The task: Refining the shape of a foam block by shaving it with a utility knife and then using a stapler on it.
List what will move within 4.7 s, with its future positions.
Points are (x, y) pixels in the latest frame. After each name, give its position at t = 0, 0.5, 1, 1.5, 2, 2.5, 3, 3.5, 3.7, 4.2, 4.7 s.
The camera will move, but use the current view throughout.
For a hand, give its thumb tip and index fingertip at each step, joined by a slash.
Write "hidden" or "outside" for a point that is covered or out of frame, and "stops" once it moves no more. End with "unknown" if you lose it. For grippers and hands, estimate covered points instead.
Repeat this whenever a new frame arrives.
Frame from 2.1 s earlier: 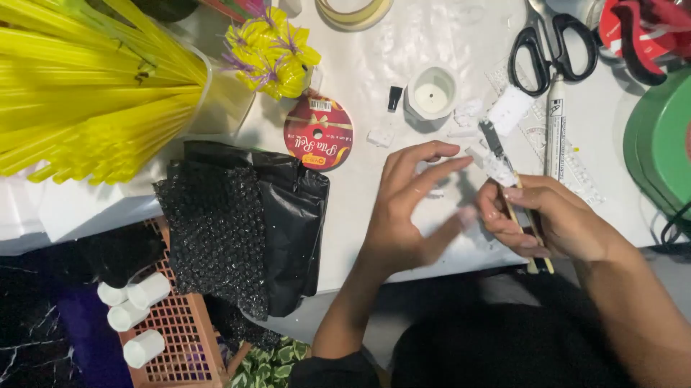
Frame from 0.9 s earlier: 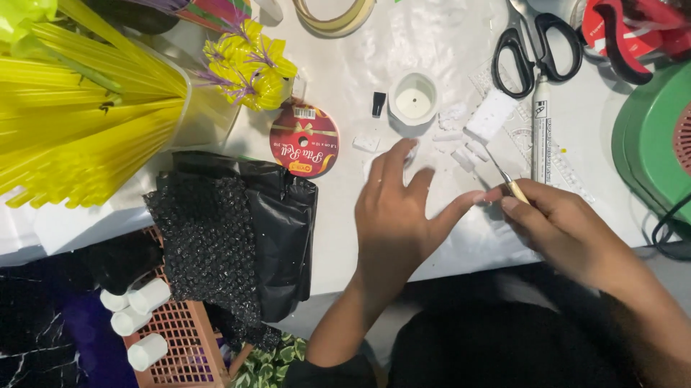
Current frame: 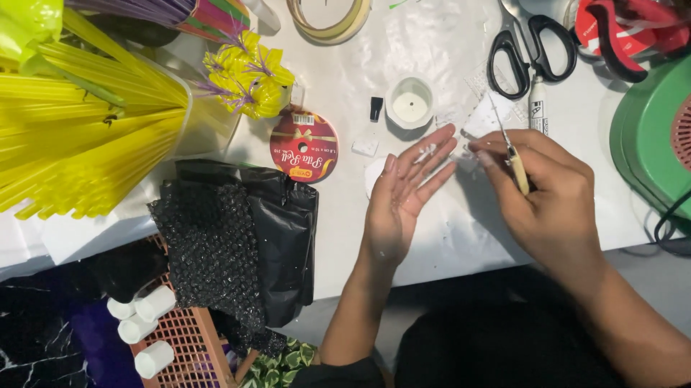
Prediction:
yellow utility knife: (517, 168) (494, 188) (496, 184) (474, 202) (530, 166) (495, 171) (442, 185) (498, 171) (498, 167) (515, 182) (531, 155)
rounded white foam block: (375, 177) (375, 177) (375, 177) (375, 177) (375, 177) (375, 177) (388, 180) (398, 184) (398, 175) (406, 160) (376, 150)
small white foam shaving: (426, 152) (392, 135) (360, 119) stops
left hand: (391, 157)/(442, 136) (390, 184)/(448, 159) (398, 188)/(444, 154) (393, 164)/(418, 130) (373, 190)/(421, 145) (413, 205)/(378, 149) (393, 204)/(390, 153) (433, 197)/(396, 153) (437, 195)/(396, 153) (445, 207)/(398, 154) (411, 190)/(359, 156)
right hand: (482, 156)/(476, 148) (470, 188)/(451, 158) (490, 189)/(462, 160) (421, 244)/(439, 202) (488, 149)/(491, 141) (494, 182)/(479, 173) (422, 200)/(425, 186) (445, 195)/(497, 215) (455, 177)/(459, 176) (461, 198)/(448, 177) (516, 147)/(493, 145)

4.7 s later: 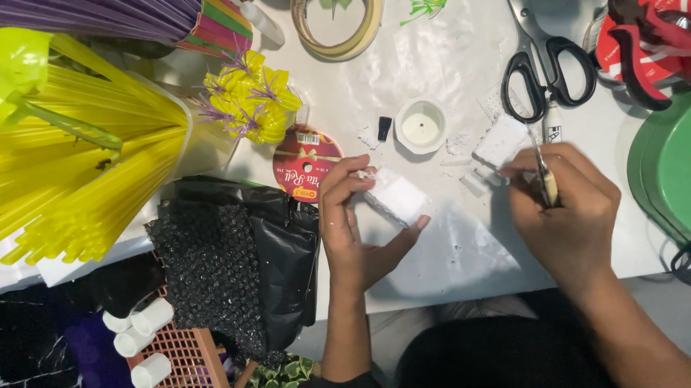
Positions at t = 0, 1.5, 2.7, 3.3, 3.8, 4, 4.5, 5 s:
yellow utility knife: (547, 183) (546, 242) (538, 189) (545, 201) (506, 103) (507, 102) (508, 103) (543, 163)
rounded white foam block: (395, 198) (433, 205) (440, 213) (424, 216) (418, 130) (417, 133) (422, 131) (439, 182)
left hand: (422, 217)/(369, 183) (390, 199)/(467, 196) (463, 256)/(413, 175) (432, 225)/(415, 175) (383, 172)/(375, 117) (390, 173)/(384, 121) (399, 172)/(388, 120) (403, 208)/(383, 144)
right hand: (531, 174)/(508, 171) (474, 239)/(467, 191) (463, 219)/(472, 184) (471, 236)/(479, 158) (445, 149)/(454, 97) (445, 149)/(455, 97) (448, 150)/(458, 98) (469, 196)/(479, 143)

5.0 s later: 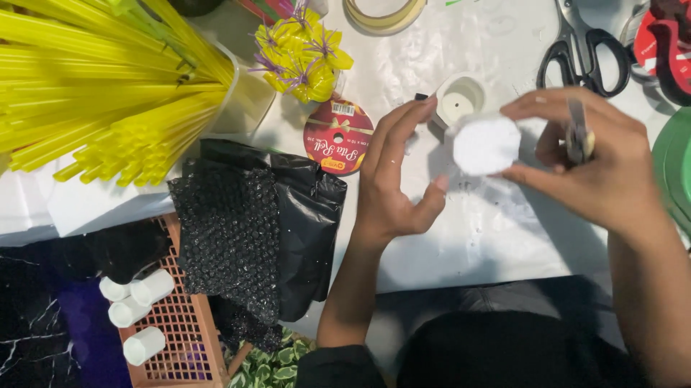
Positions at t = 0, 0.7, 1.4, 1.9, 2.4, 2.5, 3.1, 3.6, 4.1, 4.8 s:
yellow utility knife: (579, 140) (591, 162) (542, 183) (509, 211) (494, 212) (493, 212) (496, 208) (495, 206) (499, 208) (502, 206)
rounded white foam block: (485, 145) (488, 169) (453, 161) (449, 164) (455, 173) (455, 174) (450, 172) stops
left hand: (442, 173)/(428, 107) (480, 202)/(459, 121) (452, 172)/(444, 118) (452, 167)/(463, 128) (450, 162)/(479, 146) (448, 163)/(479, 146) (441, 157)/(472, 142) (440, 160)/(473, 144) stops
right hand: (498, 173)/(516, 118) (516, 174)/(517, 136) (539, 190)/(504, 164) (510, 222)/(496, 195) (495, 220)/(490, 204) (495, 219)/(490, 202) (496, 215)/(492, 197) (494, 212)/(492, 195) (500, 214)/(494, 198) (497, 215)/(494, 188)

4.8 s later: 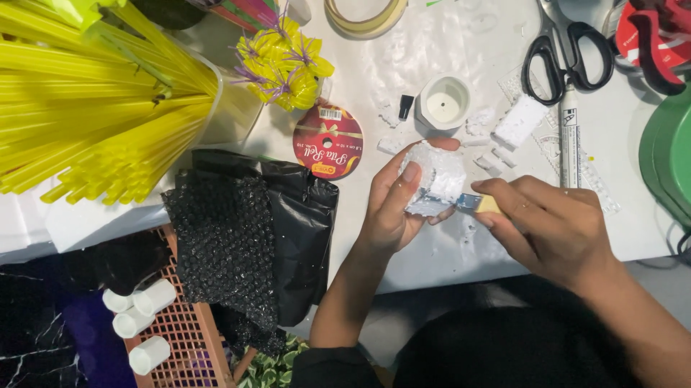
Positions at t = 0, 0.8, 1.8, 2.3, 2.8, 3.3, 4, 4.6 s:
yellow utility knife: (489, 205) (514, 195) (480, 199) (482, 203) (482, 200) (493, 201) (494, 201) (498, 197)
rounded white foam block: (434, 178) (397, 156) (432, 171) (431, 173) (427, 179) (428, 179) (428, 185) (438, 188)
left hand: (420, 165)/(454, 148) (375, 139)/(405, 123) (413, 152)/(445, 139) (414, 158)/(448, 142) (409, 166)/(444, 146) (409, 165)/(446, 148) (412, 172)/(450, 154) (421, 175)/(458, 158)
right hand: (485, 214)/(481, 187) (522, 207)/(481, 183) (481, 209)/(470, 186) (484, 210)/(475, 192) (482, 207)/(471, 191) (495, 209)/(487, 193) (496, 209)/(489, 192) (496, 202)/(495, 187)

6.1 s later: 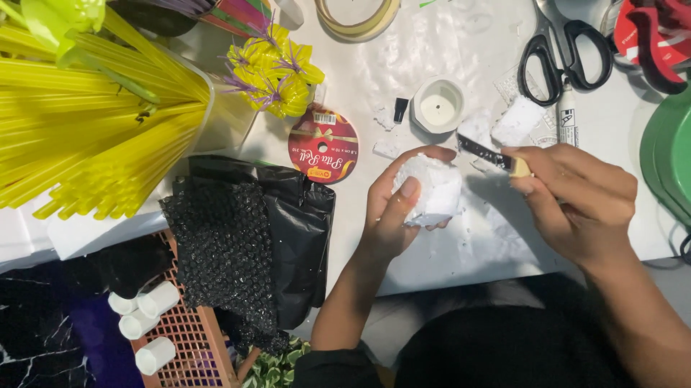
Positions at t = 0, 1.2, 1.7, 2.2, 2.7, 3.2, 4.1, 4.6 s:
yellow utility knife: (520, 168) (485, 179) (476, 157) (490, 150) (495, 204) (472, 207) (472, 202) (476, 206)
rounded white foam block: (429, 190) (381, 175) (383, 179) (386, 177) (402, 174) (416, 183) stops
left hand: (418, 181)/(446, 158) (375, 182)/(378, 146) (380, 183)/(382, 149) (385, 182)/(388, 150) (393, 172)/(400, 143) (403, 178)/(421, 154) stops
right hand: (518, 178)/(515, 149) (487, 190)/(480, 170) (484, 160)/(464, 174) (499, 158)/(476, 149) (495, 220)/(484, 190) (474, 214)/(465, 195) (474, 209)/(465, 189) (479, 213)/(471, 195)

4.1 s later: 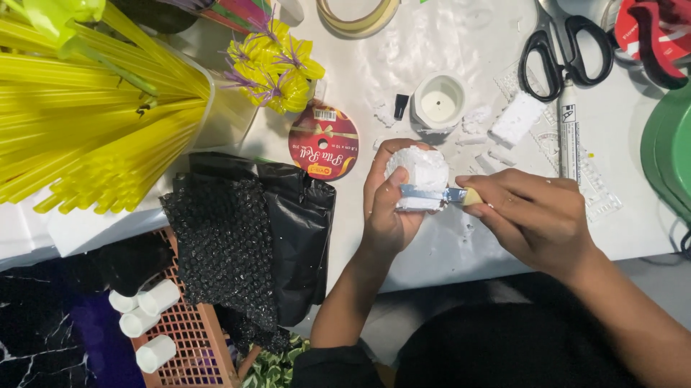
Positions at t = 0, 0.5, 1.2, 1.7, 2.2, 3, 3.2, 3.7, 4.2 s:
yellow utility knife: (473, 197) (477, 202) (480, 206) (477, 203) (502, 181) (542, 164) (555, 160) (551, 166) (536, 150)
rounded white foam block: (418, 179) (418, 183) (419, 192) (419, 193) (422, 195) (435, 211) (432, 206) (428, 194) (428, 173)
left hand: (404, 172)/(418, 151) (404, 177)/(422, 154) (406, 188)/(419, 164) (406, 190)/(417, 168) (411, 195)/(424, 168) (431, 224)/(441, 184) (433, 217)/(437, 175) (441, 208)/(430, 159) (428, 180)/(433, 136)
right hand: (475, 205)/(466, 185) (480, 209)/(472, 191) (480, 213)/(474, 195) (476, 210)/(470, 192) (504, 188)/(497, 171) (475, 190)/(461, 150) (474, 192)/(471, 179) (478, 176)/(483, 168) (537, 157)/(532, 132)

